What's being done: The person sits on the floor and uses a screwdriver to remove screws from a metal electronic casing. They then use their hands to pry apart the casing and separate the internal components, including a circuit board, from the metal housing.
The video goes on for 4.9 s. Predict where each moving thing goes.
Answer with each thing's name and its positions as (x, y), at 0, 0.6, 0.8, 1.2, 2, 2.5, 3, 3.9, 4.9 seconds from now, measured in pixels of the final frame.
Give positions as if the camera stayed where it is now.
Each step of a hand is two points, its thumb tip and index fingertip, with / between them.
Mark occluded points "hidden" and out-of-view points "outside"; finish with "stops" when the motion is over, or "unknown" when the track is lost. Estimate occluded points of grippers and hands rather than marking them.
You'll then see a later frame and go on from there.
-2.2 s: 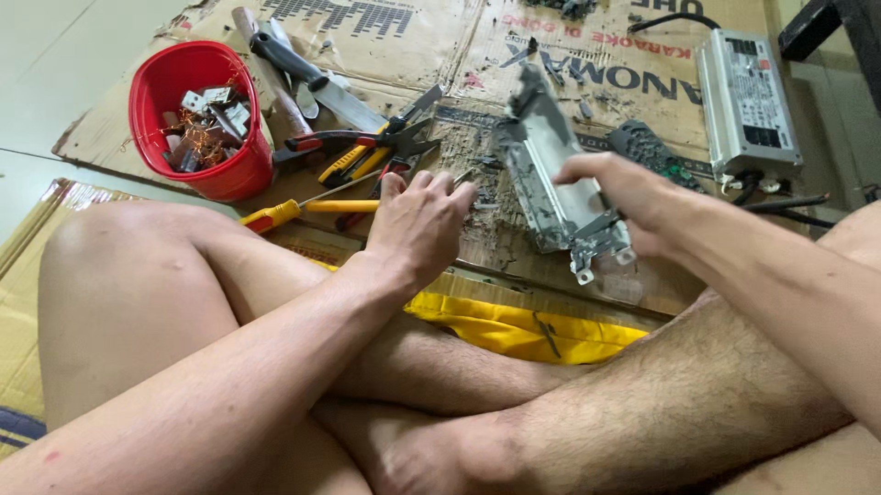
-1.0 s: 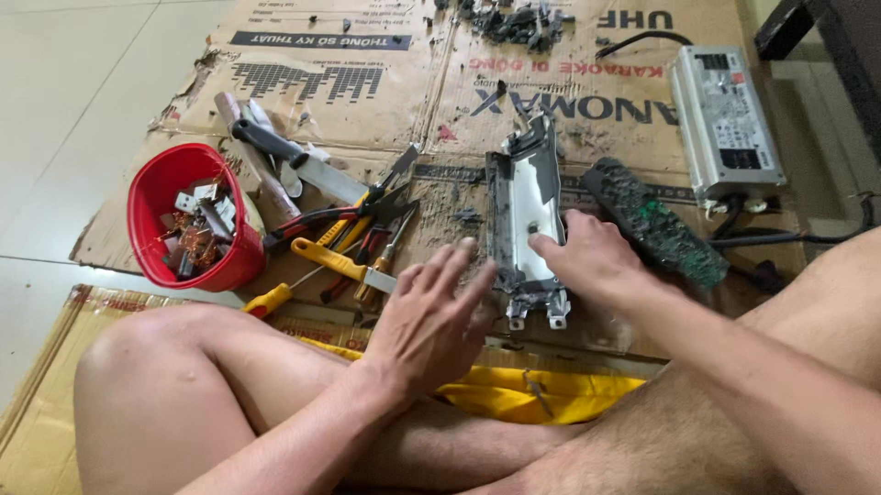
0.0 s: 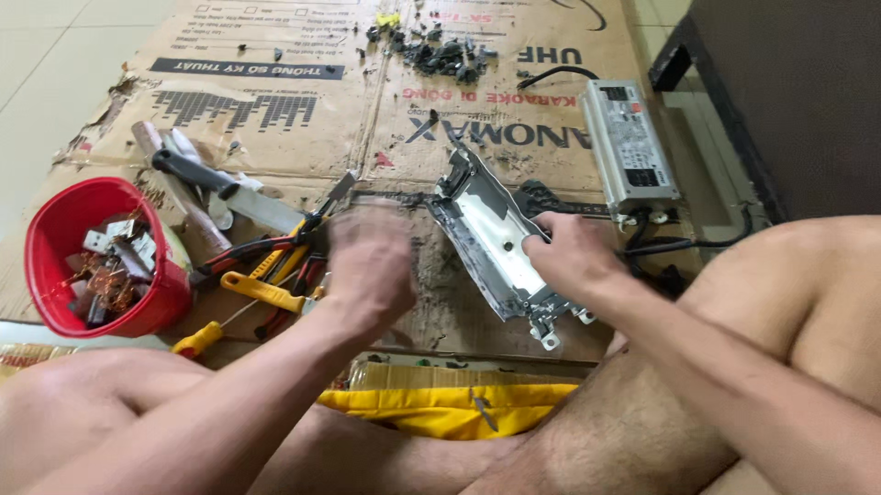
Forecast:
open metal casing: (502, 245) (483, 236) (473, 246) (480, 256) (469, 258) stops
yellow-handled knife: (282, 297) (282, 297) (288, 299) (334, 337) (339, 322) (351, 330) (352, 317) (354, 341) (336, 323)
left hand: (394, 274)/(393, 232) (352, 345)/(360, 306) (342, 336)/(362, 314) (383, 327)/(377, 313) (439, 325)/(433, 328) (442, 314)/(433, 326) (439, 292)/(432, 308) (438, 312)/(434, 324) (418, 278)/(413, 287)
right hand: (533, 249)/(529, 238) (510, 262)/(508, 245) (502, 267)/(506, 247) (504, 270)/(518, 255) (496, 284)/(503, 258) (500, 290)/(504, 261) (494, 297)/(503, 256) (493, 295)/(502, 250) (503, 282)/(508, 242)

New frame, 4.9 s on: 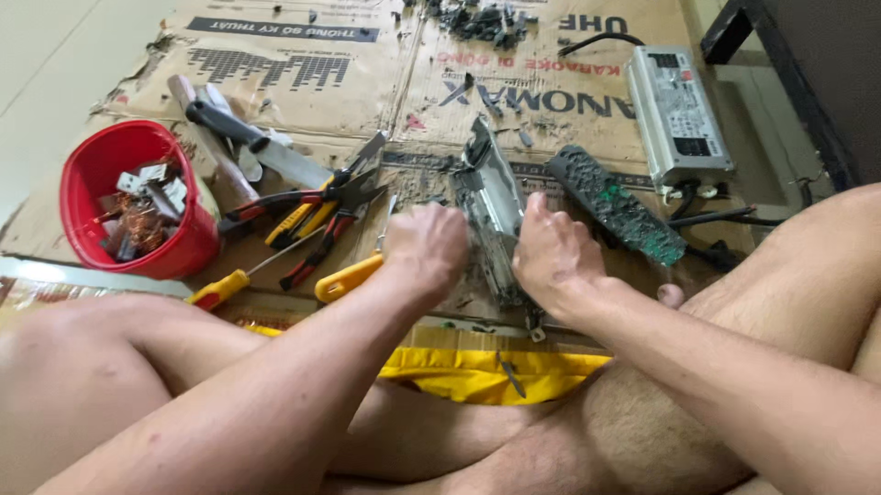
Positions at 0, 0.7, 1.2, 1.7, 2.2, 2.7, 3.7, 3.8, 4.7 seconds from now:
yellow-handled knife: (361, 275) (327, 246) (322, 226) (334, 190) (337, 194) (335, 188) (368, 217) (369, 207) (346, 261)
left hand: (445, 241)/(439, 251) (454, 210)/(431, 229) (447, 209)/(421, 224) (426, 214)/(416, 218) (435, 218)/(421, 225) (431, 212)/(415, 218) (449, 218)/(438, 228) (450, 195)/(439, 204) (439, 235)/(426, 247)
right hand: (534, 247)/(541, 207) (528, 251)/(538, 213) (523, 248)/(541, 211) (524, 258)/(540, 211) (527, 259)/(541, 215) (522, 257)/(537, 217) (521, 262)/(534, 211) (517, 266)/(533, 211) (520, 240)/(523, 200)

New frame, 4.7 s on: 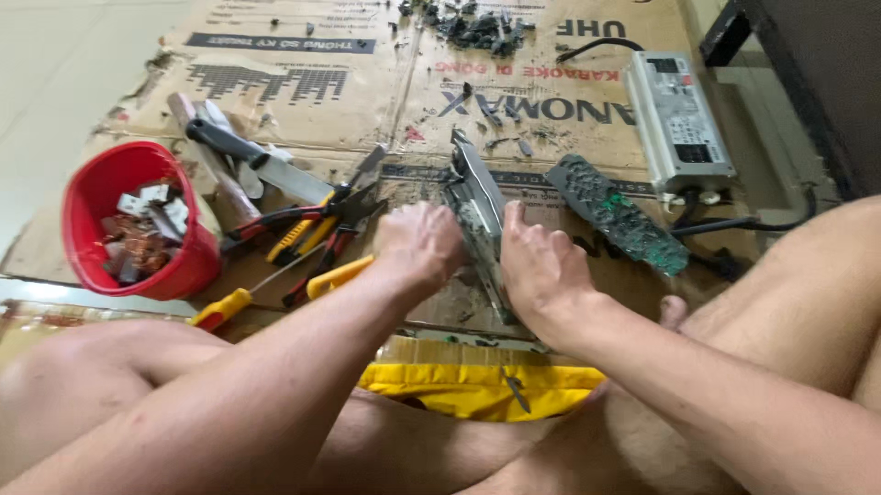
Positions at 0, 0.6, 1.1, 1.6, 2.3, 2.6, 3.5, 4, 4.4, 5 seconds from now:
open metal casing: (479, 227) (490, 230) (492, 232) (492, 226) (488, 232) (489, 235) (489, 233) (488, 231) (495, 237) (496, 236)
yellow-handled knife: (350, 274) (344, 292) (360, 305) (382, 297) (361, 312) (344, 304) (354, 327) (366, 326) (348, 329) (328, 344)
left hand: (442, 246)/(429, 258) (443, 252)/(436, 267) (462, 272)/(457, 284) (473, 262)/(463, 272) (460, 267)/(454, 280) (461, 286)/(453, 276) (473, 300)/(463, 310) (479, 337)/(472, 333) (471, 321)/(461, 331) (469, 280)/(458, 297)
right hand: (523, 250)/(525, 210) (530, 260)/(529, 212) (531, 261)/(533, 220) (522, 271)/(529, 216) (529, 259)/(529, 223) (530, 258)/(530, 224) (525, 259)/(526, 224) (527, 257)/(529, 225) (520, 270)/(517, 214) (525, 274)/(520, 225)

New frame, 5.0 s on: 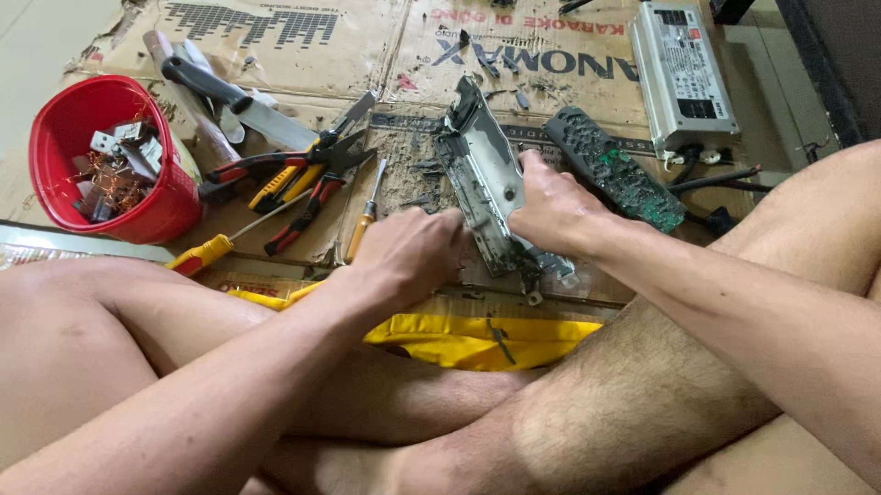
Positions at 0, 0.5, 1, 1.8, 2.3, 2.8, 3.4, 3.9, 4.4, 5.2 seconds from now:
open metal casing: (489, 186) (492, 179) (491, 187) (515, 174) (498, 190) (498, 181) (497, 182) (505, 179) (498, 180) (495, 182)
yellow-handled knife: (311, 290) (359, 242) (361, 237) (322, 244) stops
yellow and black utility knife: (306, 162) (306, 162) (306, 162) (323, 127) (279, 141) (228, 171) (164, 109) (382, 209) (437, 233) (331, 274)
red and black pliers: (314, 168) (314, 168) (314, 168) (333, 151) (309, 159) (311, 174) (332, 158) stops
left hand: (459, 231)/(447, 250) (347, 205)/(335, 197) (281, 204)/(281, 189) (319, 174)/(314, 165) (318, 193)/(282, 176) (231, 149)/(232, 173) (224, 124)/(252, 147) (405, 215)/(413, 192) (450, 242)/(437, 259) (469, 231)/(436, 255)
right hand: (517, 224)/(514, 176) (501, 213)/(519, 171) (509, 208)/(527, 174) (532, 197)/(538, 175) (518, 216)/(524, 183) (524, 203)/(524, 179) (541, 200)/(532, 180) (540, 198)/(532, 171) (532, 206)/(531, 166) (531, 207)/(527, 166)

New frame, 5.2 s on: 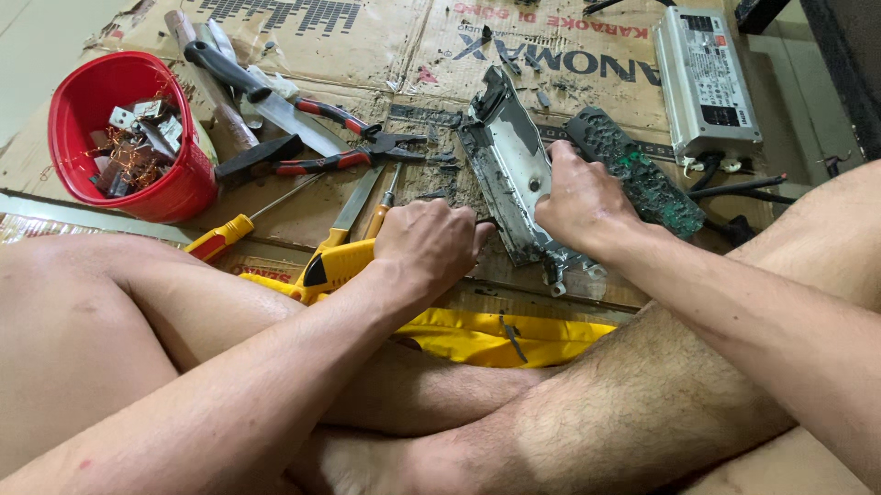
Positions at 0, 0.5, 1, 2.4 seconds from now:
yellow and black utility knife: (361, 257) (425, 244) (352, 261) (358, 269)
left hand: (487, 226)/(451, 249) (484, 223)/(458, 257) (492, 233)/(461, 252) (485, 223)/(464, 263)

